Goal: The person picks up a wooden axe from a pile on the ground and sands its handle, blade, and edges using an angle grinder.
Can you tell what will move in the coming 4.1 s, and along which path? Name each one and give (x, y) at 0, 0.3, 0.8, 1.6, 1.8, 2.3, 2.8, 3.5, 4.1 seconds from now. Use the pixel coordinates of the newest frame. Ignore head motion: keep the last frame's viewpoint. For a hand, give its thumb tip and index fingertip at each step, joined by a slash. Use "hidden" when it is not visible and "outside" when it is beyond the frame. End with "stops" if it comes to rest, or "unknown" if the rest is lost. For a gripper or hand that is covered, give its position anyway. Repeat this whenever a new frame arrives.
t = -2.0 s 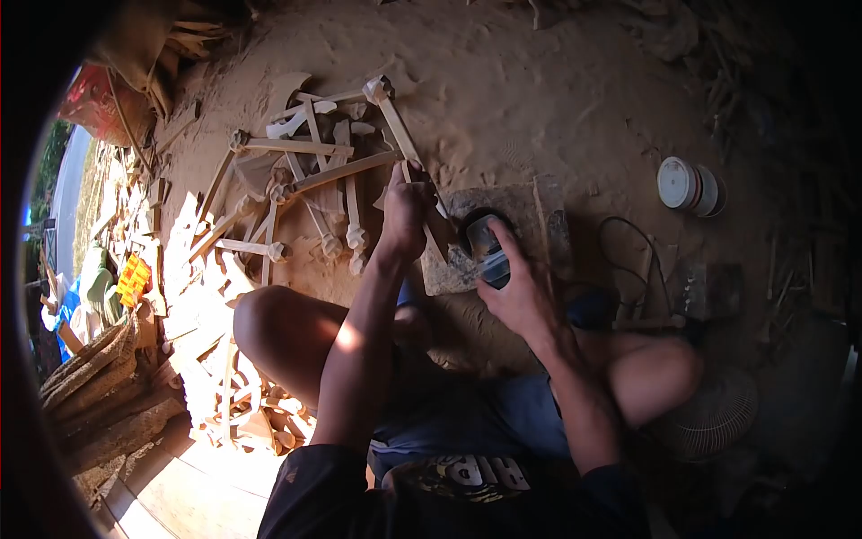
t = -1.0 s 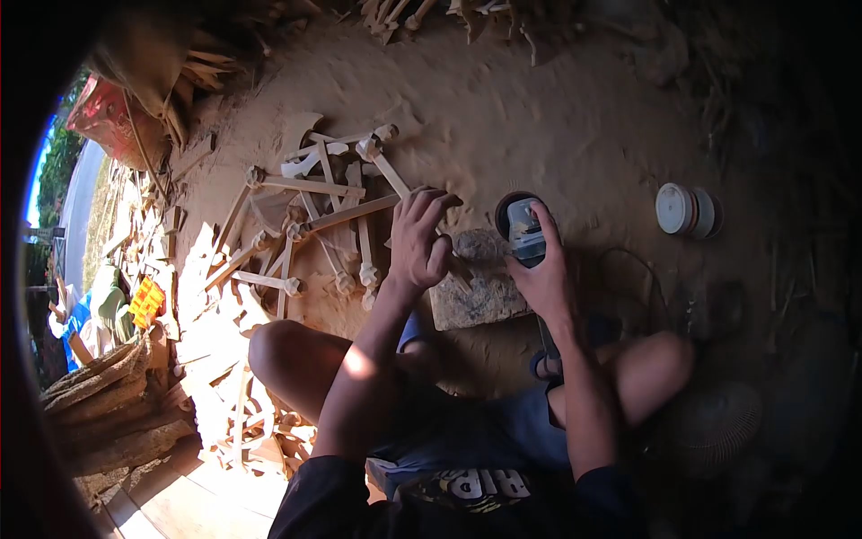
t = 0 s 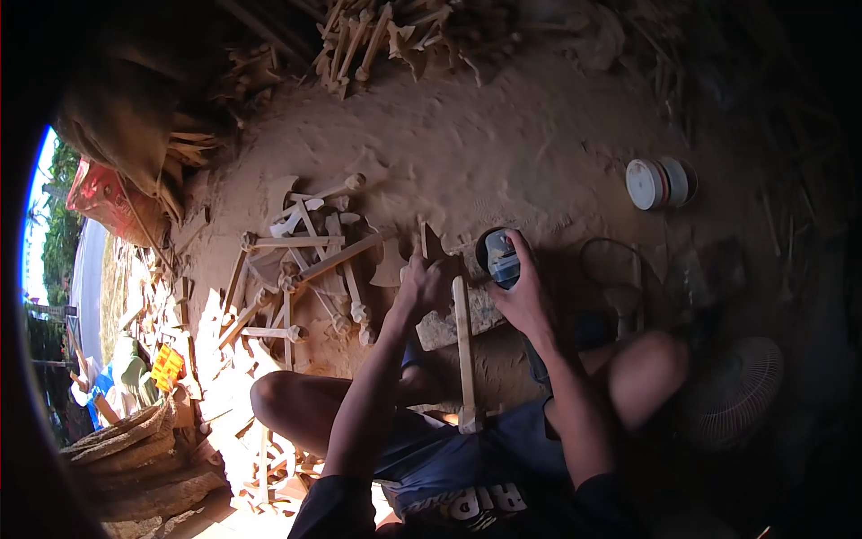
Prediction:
angle grinder: (506, 271) (485, 285) (484, 283) (480, 276) (482, 288) (532, 274) (498, 280) (512, 275) (519, 274)
wooden axe: (463, 321) (461, 323) (462, 319) (462, 318) (462, 320) (416, 274) (428, 276) (416, 283) (421, 280)
left hand: (445, 273)/(449, 263) (442, 273)/(438, 266) (455, 273)/(451, 259) (453, 276)/(458, 261) (452, 270)/(452, 259) (437, 235)/(427, 228) (450, 275)/(442, 266) (447, 242)/(444, 224) (374, 253)/(358, 256)
right hand: (495, 286)/(513, 234) (470, 296)/(488, 246) (463, 295)/(486, 241) (465, 284)/(487, 234) (468, 302)/(488, 248) (515, 285)/(538, 233) (490, 295)/(502, 243) (499, 283)/(516, 231) (502, 286)/(522, 232)

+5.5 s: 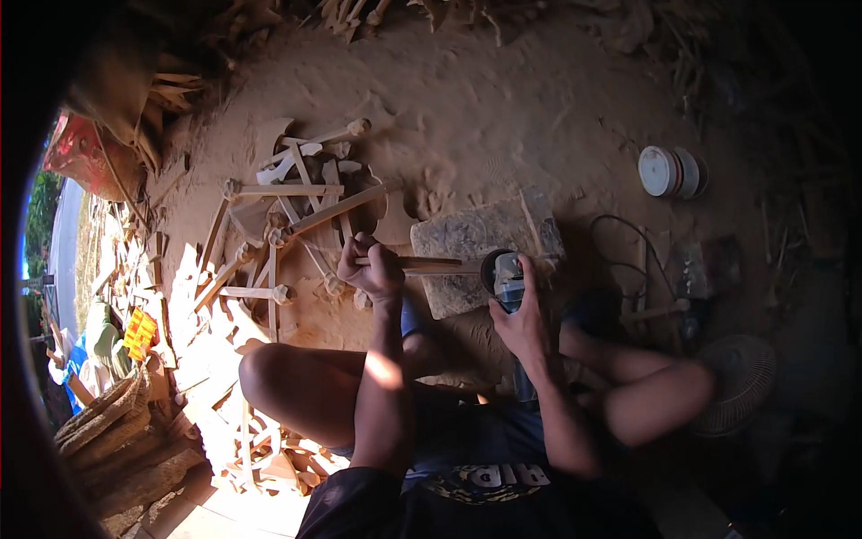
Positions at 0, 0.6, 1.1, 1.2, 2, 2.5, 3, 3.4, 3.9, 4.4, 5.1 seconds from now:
angle grinder: (510, 295) (524, 292) (507, 281) (525, 283) (508, 299) (491, 287) (533, 291) (515, 295) (520, 295) (521, 295) (649, 316)
left hand: (373, 242)/(370, 259) (379, 244)/(372, 262) (384, 244)/(377, 262) (382, 244)/(376, 260) (379, 241)/(378, 256) (379, 243)/(378, 257) (366, 249)/(361, 260) (356, 252)/(352, 258) (357, 252)/(355, 255) (355, 247)/(358, 261) (482, 194)/(449, 187)
right hand: (494, 301)/(526, 253) (502, 299)/(535, 252) (488, 288)/(518, 238) (500, 286)/(534, 241) (491, 309)/(522, 257) (476, 300)/(502, 244) (511, 301)/(546, 259) (495, 306)/(535, 266) (504, 308)/(537, 271) (502, 308)/(538, 268) (648, 295)/(694, 267)

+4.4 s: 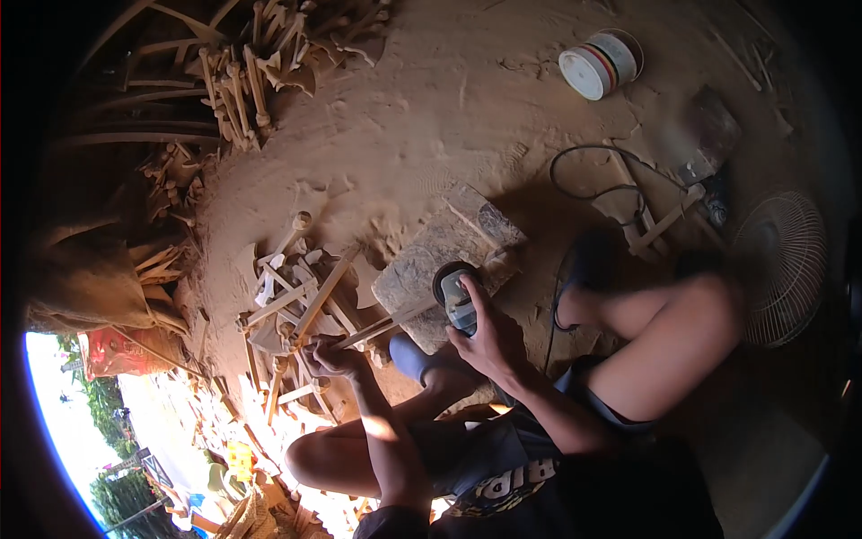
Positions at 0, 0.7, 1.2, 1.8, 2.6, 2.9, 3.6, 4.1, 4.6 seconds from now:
angle grinder: (463, 313) (563, 296) (570, 292) (565, 273) (572, 245) (528, 273) (561, 248) (534, 277) (555, 243)
wooden axe: (391, 323) (401, 305) (376, 271) (454, 242) stops
left hand: (315, 343)/(324, 351) (389, 238)/(367, 244) (391, 290)/(380, 283) (457, 256)/(450, 237) stops
right hand: (452, 333)/(466, 278) (542, 276)/(598, 196) (548, 282)/(594, 187) (542, 287)/(561, 218) (553, 250)/(564, 200) (522, 284)/(518, 231) (546, 254)/(554, 205) (529, 287)/(527, 237) (540, 253)/(547, 202)

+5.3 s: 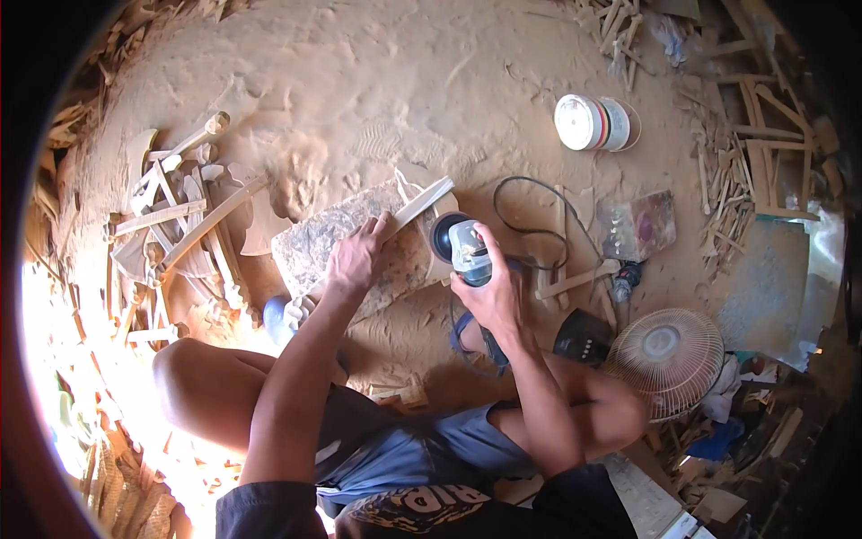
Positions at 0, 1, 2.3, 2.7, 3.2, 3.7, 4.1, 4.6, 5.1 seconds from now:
angle grinder: (475, 269) (450, 269) (423, 284) (419, 279) (447, 298) (463, 316) (509, 321) (537, 312) (510, 295)
wooden axe: (395, 224) (403, 300) (408, 298) (409, 296) (408, 297) (405, 298) (400, 283) (357, 228) (368, 234)
left hand: (389, 240)/(386, 214) (422, 309)/(419, 315) (427, 311)/(421, 314) (427, 312)/(420, 317) (426, 310)/(420, 314) (422, 309)/(418, 315) (413, 297)/(404, 296) (345, 256)/(345, 238) (370, 250)/(351, 244)
right hand: (461, 271)/(485, 222) (429, 274)/(457, 217) (404, 292)/(429, 235) (401, 282)/(424, 225) (429, 304)/(458, 253) (444, 319)/(476, 271) (493, 306)/(537, 269) (536, 293)/(574, 265) (495, 279)/(537, 246)

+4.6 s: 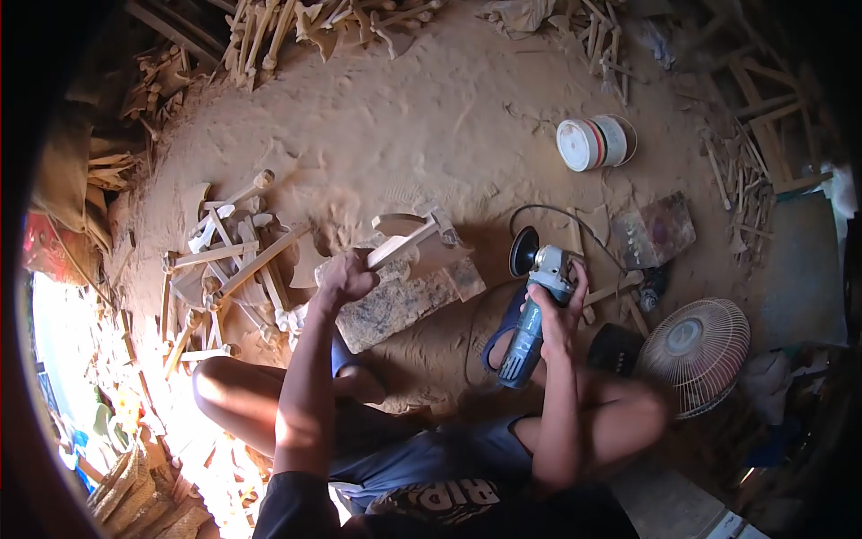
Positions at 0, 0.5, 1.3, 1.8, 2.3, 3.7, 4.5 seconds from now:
angle grinder: (537, 307) (513, 297) (500, 291) (502, 291) (501, 291) (476, 293) (474, 293)
left hand: (373, 276)/(373, 263) (394, 271)/(380, 269) stops
right hand: (531, 288)/(567, 263) (497, 283)/(533, 251) (482, 278)/(518, 242) (484, 278)/(520, 243) (485, 274)/(525, 241) (458, 272)/(499, 240) (455, 276)/(496, 243)

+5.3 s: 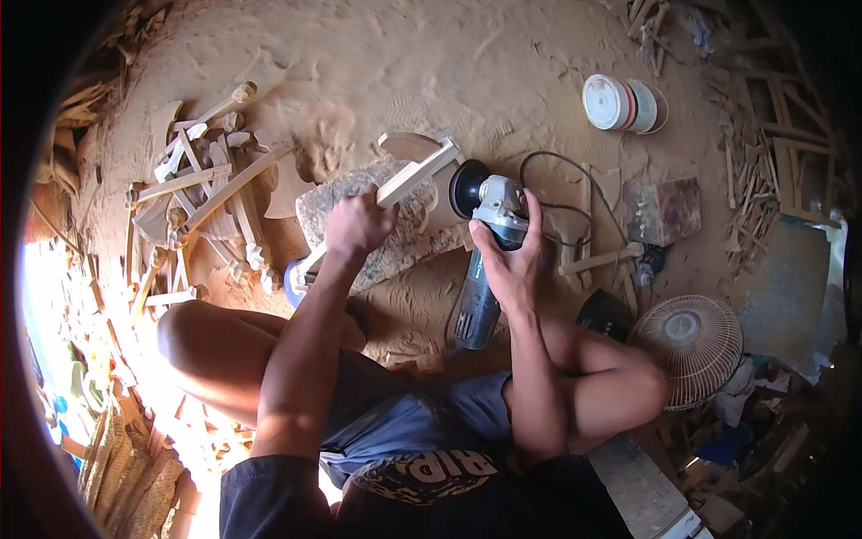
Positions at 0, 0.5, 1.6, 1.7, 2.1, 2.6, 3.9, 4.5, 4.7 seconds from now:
angle grinder: (492, 249) (522, 243) (473, 248) (470, 250) (472, 265) (467, 258) (508, 239) (463, 204) (461, 204)
left hand: (389, 204)/(374, 200) (389, 203)/(374, 201) (400, 195)/(396, 221) (401, 196)/(396, 220) (401, 197)/(396, 223) stops
right hand: (473, 226)/(524, 193) (501, 235)/(554, 196) (451, 254)/(495, 198) (451, 256)/(492, 200) (449, 270)/(490, 214) (448, 266)/(487, 211) (484, 244)/(534, 196) (439, 213)/(484, 155) (437, 213)/(482, 154)

